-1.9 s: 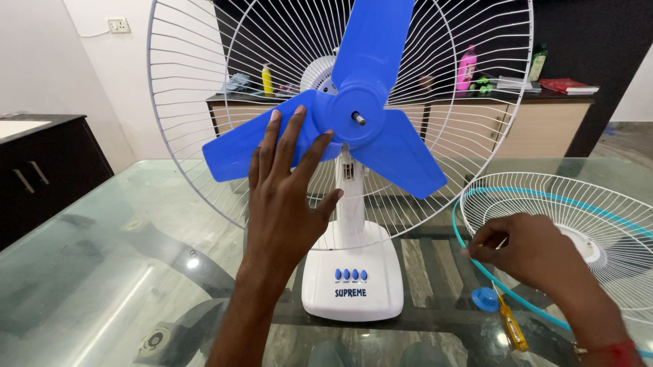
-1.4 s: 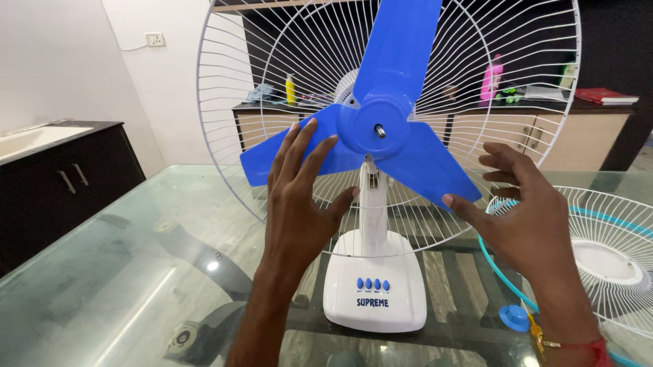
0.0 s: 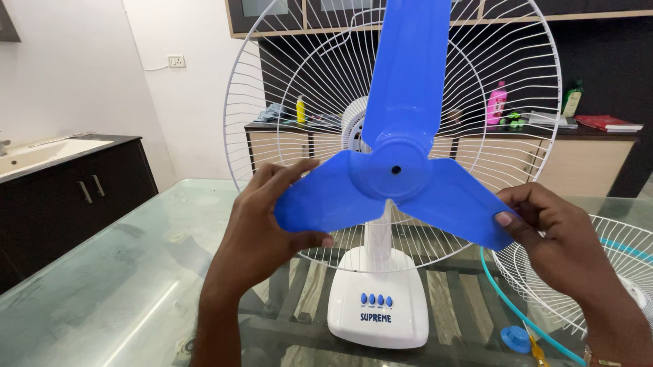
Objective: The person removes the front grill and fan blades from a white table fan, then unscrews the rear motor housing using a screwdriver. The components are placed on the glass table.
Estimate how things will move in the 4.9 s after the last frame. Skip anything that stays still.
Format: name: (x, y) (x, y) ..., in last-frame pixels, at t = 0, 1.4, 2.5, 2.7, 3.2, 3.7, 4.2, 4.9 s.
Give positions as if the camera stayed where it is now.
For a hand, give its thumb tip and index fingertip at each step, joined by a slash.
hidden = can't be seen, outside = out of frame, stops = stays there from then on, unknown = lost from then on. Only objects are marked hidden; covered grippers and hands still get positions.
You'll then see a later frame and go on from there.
blue three-blade fan propeller: (396, 169) hidden (128, 305) (138, 312) (142, 305) (142, 319) stops
small blue blade cap: (516, 338) (516, 338) (516, 338) (516, 338) (516, 338) (516, 338) (502, 339) (493, 293)
left hand: (334, 249)/(317, 162) (158, 192)/(154, 181) (156, 294)/(137, 310) (163, 303)/(144, 317) (159, 290)/(119, 295) (179, 221)/(161, 210) (178, 212)/(161, 199) (208, 193)/(192, 180)
right hand: (497, 216)/(496, 208) (498, 201)/(510, 194) (440, 220)/(452, 213) (440, 219)/(454, 211) (459, 222)/(472, 215) (527, 342)/(536, 308) (512, 350)/(520, 330) (503, 308)/(522, 294)

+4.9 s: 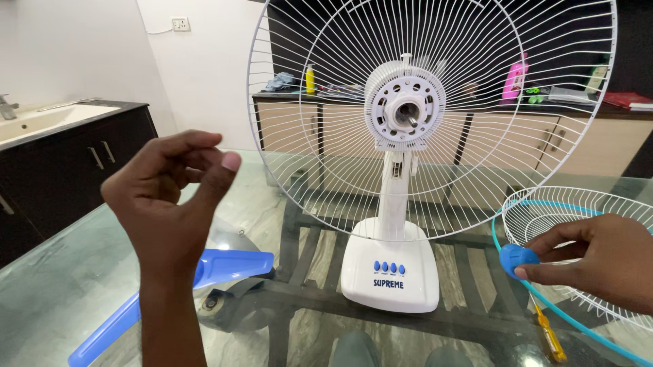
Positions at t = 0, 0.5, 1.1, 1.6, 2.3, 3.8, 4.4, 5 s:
small blue blade cap: (518, 261) (468, 248) (411, 245) (196, 208) (183, 262) (183, 268) stops
left hand: (234, 151)/(217, 137) (416, 275)/(417, 228) (420, 273)/(434, 228) (204, 215)/(202, 190) (185, 273)/(183, 248) (299, 144)/(248, 113) (398, 153)/(371, 105) (416, 161)/(380, 104)
right hand: (524, 277)/(544, 264) (480, 266)/(480, 231) (436, 254)/(439, 218) (461, 219)/(467, 211) (466, 216)/(474, 212) (515, 190)/(544, 160) (403, 175)/(448, 103) (417, 180)/(453, 106)

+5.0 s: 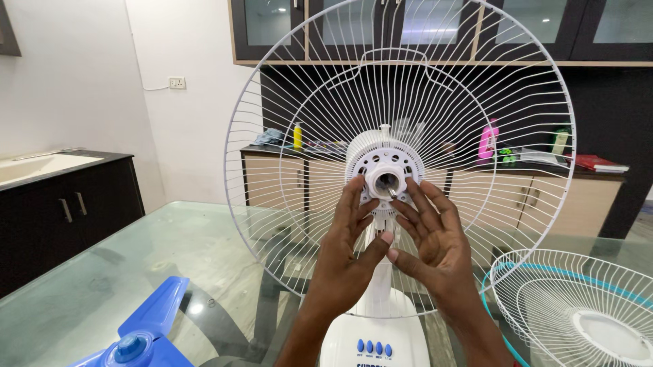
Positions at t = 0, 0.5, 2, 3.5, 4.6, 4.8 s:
left hand: (389, 233)/(355, 176) (384, 236)/(356, 185) (373, 240)/(358, 189) (373, 240)/(349, 175) (371, 230)/(346, 171) (370, 232)/(348, 173)
right hand: (390, 253)/(423, 181) (393, 254)/(427, 184) (406, 246)/(442, 197) (381, 244)/(418, 193) (377, 251)/(412, 194) (372, 250)/(411, 192)

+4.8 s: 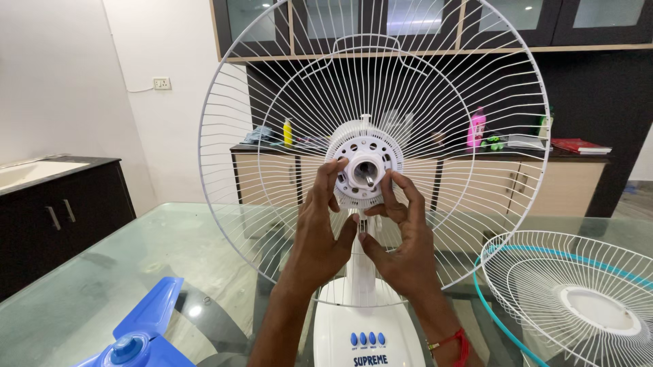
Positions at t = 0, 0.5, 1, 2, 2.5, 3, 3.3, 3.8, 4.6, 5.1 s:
left hand: (355, 217)/(327, 159) (360, 227)/(330, 166) (369, 228)/(332, 157) (372, 224)/(332, 155) (372, 229)/(328, 161) (370, 228)/(335, 170) (366, 230)/(336, 180) (372, 232)/(336, 169) (365, 222)/(325, 159) (357, 217)/(332, 172)
right hand: (358, 235)/(393, 175) (361, 233)/(399, 179) (371, 240)/(404, 187) (366, 246)/(403, 185) (371, 231)/(412, 182) (372, 240)/(407, 188) (371, 242)/(403, 180) (373, 234)/(405, 185) (378, 235)/(394, 186) (376, 232)/(399, 177)

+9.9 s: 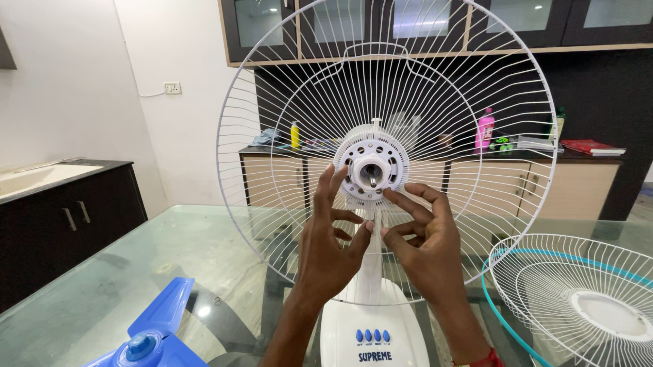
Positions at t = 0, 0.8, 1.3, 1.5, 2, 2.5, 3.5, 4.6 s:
left hand: (369, 225)/(327, 168) (374, 228)/(336, 173) (371, 225)/(330, 168) (363, 221)/(331, 174) (366, 220)/(337, 174) (368, 222)/(335, 170) (360, 216)/(347, 183) (367, 222)/(340, 175)
right hand: (383, 232)/(408, 190) (381, 233)/(408, 189) (386, 230)/(394, 193) stops

